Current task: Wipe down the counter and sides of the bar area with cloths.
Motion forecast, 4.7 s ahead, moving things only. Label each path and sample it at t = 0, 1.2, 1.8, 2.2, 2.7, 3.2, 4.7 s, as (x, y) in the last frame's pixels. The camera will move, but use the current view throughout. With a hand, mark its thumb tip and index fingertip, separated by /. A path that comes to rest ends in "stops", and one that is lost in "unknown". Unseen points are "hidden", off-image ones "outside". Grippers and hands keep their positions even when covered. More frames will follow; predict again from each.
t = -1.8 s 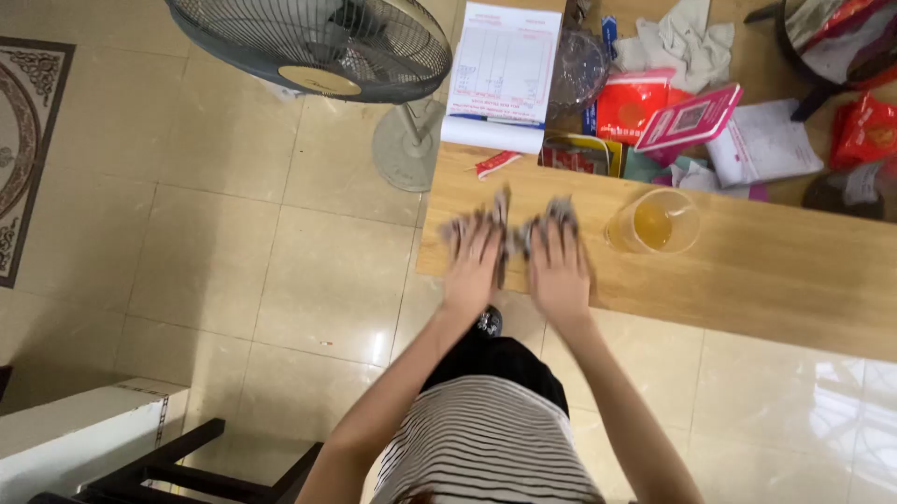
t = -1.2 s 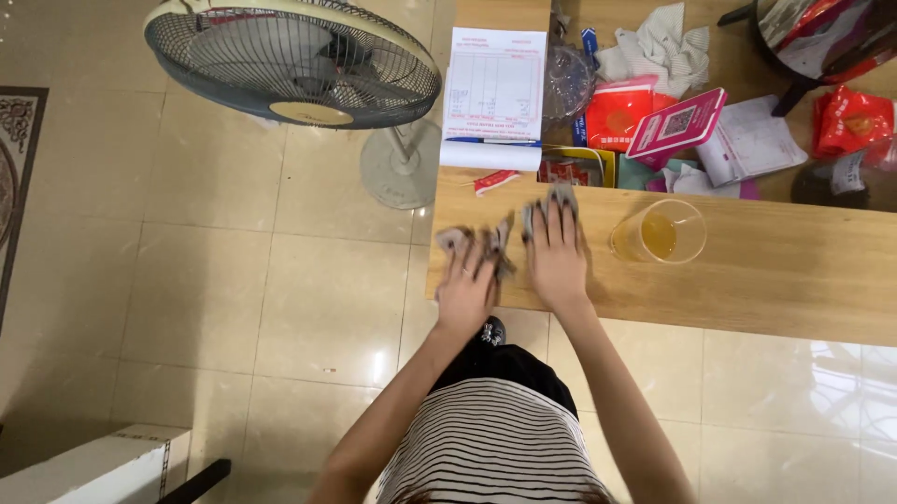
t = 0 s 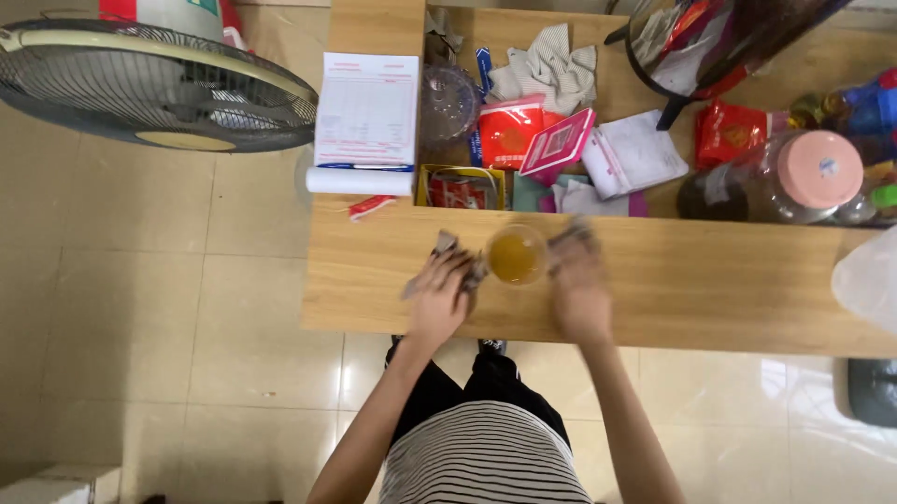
pinkish-grey cloth: (448, 266) (466, 303) (420, 298) (426, 293) (478, 279) (502, 274) (425, 250)
grey cloth: (572, 241) (529, 260) (516, 211) (493, 211) (639, 214) (620, 208) (569, 243)
clear plastic cup of yellow drink: (516, 255) (451, 267) (394, 262) (400, 258) (466, 243) (495, 241) (475, 243)
left hand: (461, 289)/(468, 261) (471, 296)/(433, 254) (424, 285)/(387, 249) (428, 279)/(389, 246) (484, 269)/(445, 224) (511, 266)/(478, 219) (436, 259)/(439, 233)
right hand: (560, 282)/(560, 262) (530, 296)/(522, 266) (509, 228)/(504, 200) (481, 241)/(476, 211) (604, 254)/(613, 222) (603, 241)/(608, 205) (559, 269)/(549, 239)

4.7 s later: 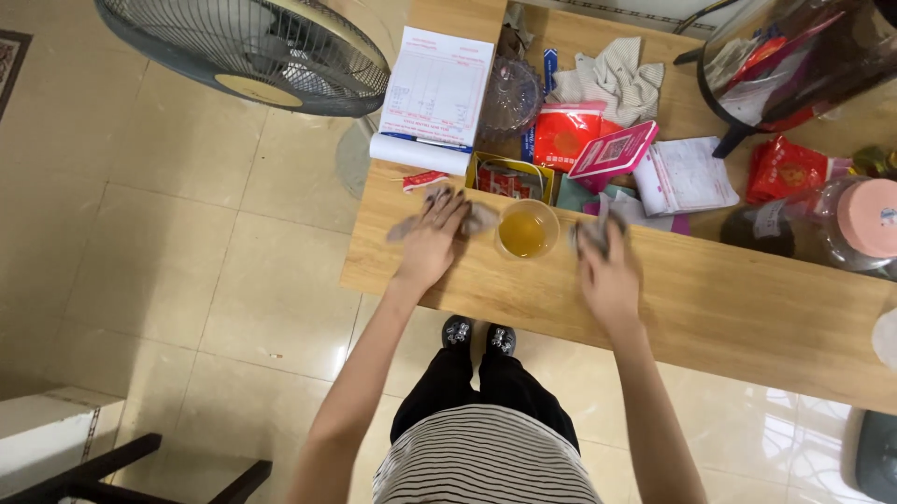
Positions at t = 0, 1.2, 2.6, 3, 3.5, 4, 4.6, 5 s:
pinkish-grey cloth: (448, 218) (394, 244) (529, 295) (618, 219) (762, 243) (811, 271) (819, 269) (870, 297)
grey cloth: (598, 234) (469, 270) (598, 227) (675, 251) (798, 297) (827, 320) outside outside
translucent plastic bucket: (887, 337) (887, 337) (887, 337) (887, 337) (887, 337) (887, 337) (887, 337) outside
left hand: (459, 230)/(467, 204) (390, 264)/(390, 226) (536, 320)/(542, 286) (615, 246)/(631, 205) (752, 268)/(785, 239) (806, 285)/(842, 267) (825, 251)/(818, 231) outside/(880, 253)
right hand: (583, 259)/(579, 227) (469, 311)/(460, 283) (594, 259)/(587, 225) (665, 296)/(665, 265) (767, 331)/(784, 299) (798, 348)/(824, 324) (894, 297)/outside outside

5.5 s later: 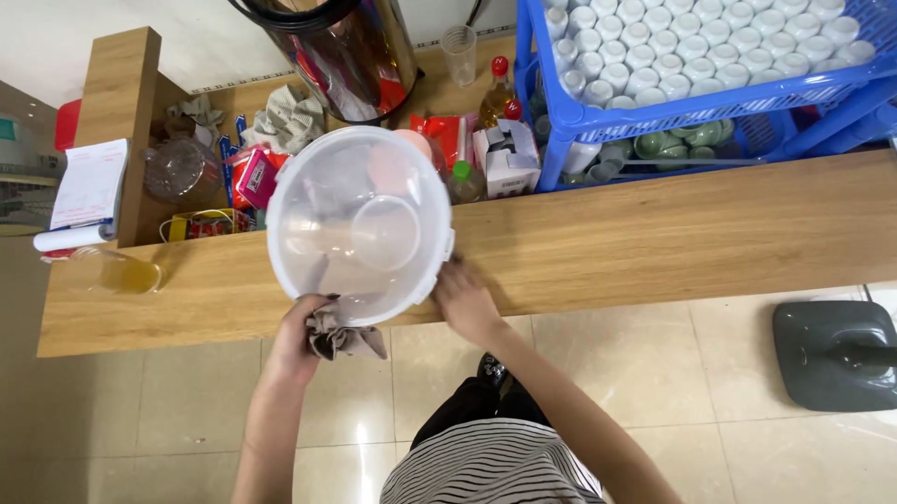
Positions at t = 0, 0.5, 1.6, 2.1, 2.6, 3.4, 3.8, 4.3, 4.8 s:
pinkish-grey cloth: (342, 337) (356, 333) (351, 396) (521, 260) (593, 225) (691, 240) (687, 247) (672, 253) (658, 247)
grey cloth: (451, 272) (464, 267) (647, 216) (667, 232) (679, 211) (770, 213) (741, 229) (733, 223) (767, 223)
translucent plastic bucket: (360, 227) (372, 232) (436, 254) stops
left hand: (321, 300)/(336, 300) (333, 295)/(349, 295) (324, 384)/(352, 363) (535, 261)/(522, 240) (610, 253)/(605, 219) (698, 273)/(709, 240) (704, 287)/(709, 254) (680, 293)/(686, 260) (667, 287)/(674, 253)
right hand: (444, 300)/(441, 282) (465, 284)/(459, 262) (618, 237)/(621, 214) (651, 261)/(647, 237) (667, 236)/(663, 215) (754, 241)/(758, 217) (737, 253)/(727, 228) (723, 247)/(720, 227) (766, 243)/(756, 224)

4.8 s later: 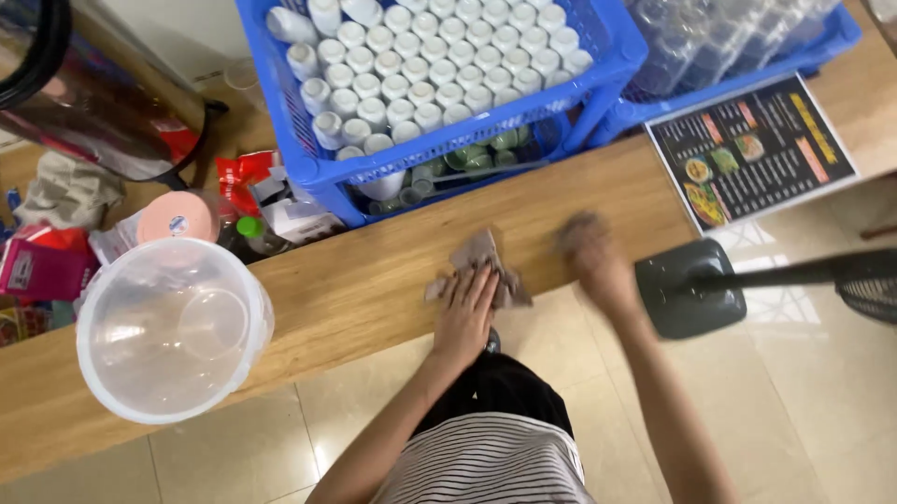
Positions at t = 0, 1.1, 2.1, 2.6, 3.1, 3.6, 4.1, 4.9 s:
pinkish-grey cloth: (479, 270) (459, 302) (468, 305) (549, 280) (567, 274) (403, 329) (348, 341) (311, 368)
grey cloth: (582, 235) (622, 277) (571, 310) (589, 268) (604, 275) (555, 301) (454, 328) (377, 358)
left hand: (492, 312)/(494, 276) (462, 325)/(473, 307) (480, 326)/(482, 304) (548, 311)/(562, 284) (563, 311)/(580, 272) (405, 352)/(409, 325) (352, 360)/(353, 336) (313, 389)/(304, 366)
right hand: (582, 255)/(573, 237) (624, 266)/(619, 257) (593, 307)/(604, 282) (586, 306)/(583, 259) (621, 283)/(607, 263) (564, 308)/(550, 280) (477, 321)/(444, 310) (395, 330)/(380, 303)

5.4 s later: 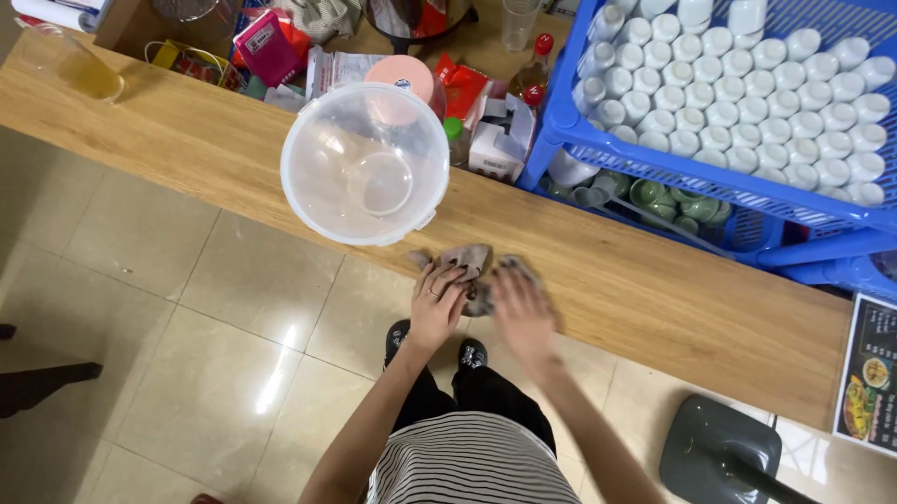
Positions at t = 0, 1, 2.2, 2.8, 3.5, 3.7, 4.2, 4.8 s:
pinkish-grey cloth: (455, 269) (323, 264) (168, 229) (151, 224) (150, 254) (102, 252) (52, 247) (57, 258)
grey cloth: (502, 284) (381, 283) (269, 252) (265, 258) (242, 265) (174, 253) (149, 261) (20, 175)
left hand: (462, 291)/(464, 284) (334, 281)/(340, 261) (174, 248)/(174, 222) (151, 244)/(154, 216) (155, 272)/(159, 250) (113, 270)/(113, 252) (51, 266)/(56, 245) (58, 248)/(69, 249)
right hand: (497, 305)/(495, 274) (369, 294)/(385, 266) (265, 271)/(269, 243) (265, 274)/(268, 247) (237, 289)/(241, 257) (166, 279)/(168, 246) (146, 281)/(145, 255) (22, 188)/(14, 159)

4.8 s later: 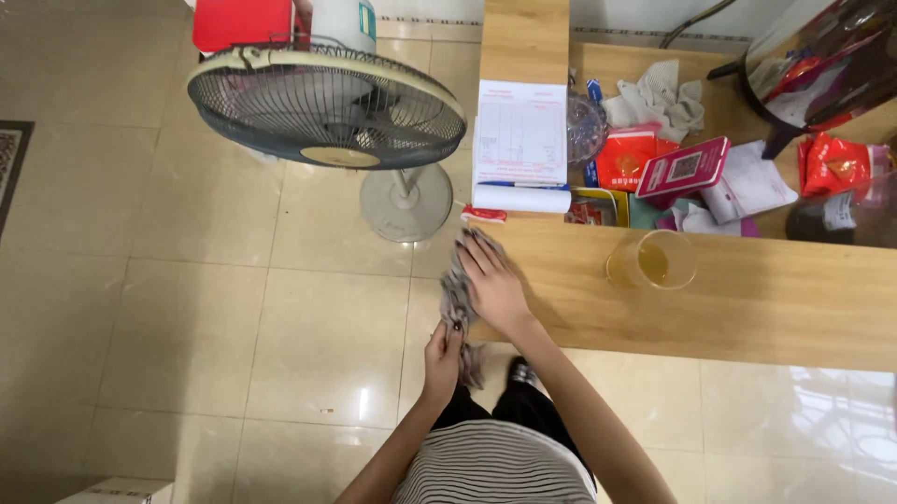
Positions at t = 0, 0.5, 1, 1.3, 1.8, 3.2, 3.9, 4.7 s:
pinkish-grey cloth: (462, 343) (463, 326) (461, 322) (467, 316) (471, 322) (437, 322) (519, 267) (543, 265)
grey cloth: (468, 269) (478, 253) (499, 268) (528, 262) (518, 256) (468, 329) (537, 292) (569, 284)
small red wrapper: (485, 214) (485, 214) (485, 215) (396, 272) stops
left hand: (463, 333)/(468, 332) (453, 313)/(448, 299) (453, 308)/(453, 290) (462, 308)/(462, 290) (468, 304)/(471, 291) (432, 311)/(441, 304) (512, 277)/(516, 260) (540, 268)/(540, 254)
right hand: (470, 281)/(459, 252) (456, 277)/(463, 263) (512, 288)/(507, 253) (534, 255)/(545, 233) (517, 258)/(537, 226) (452, 343)/(460, 321) (532, 299)/(536, 296) (554, 279)/(563, 286)

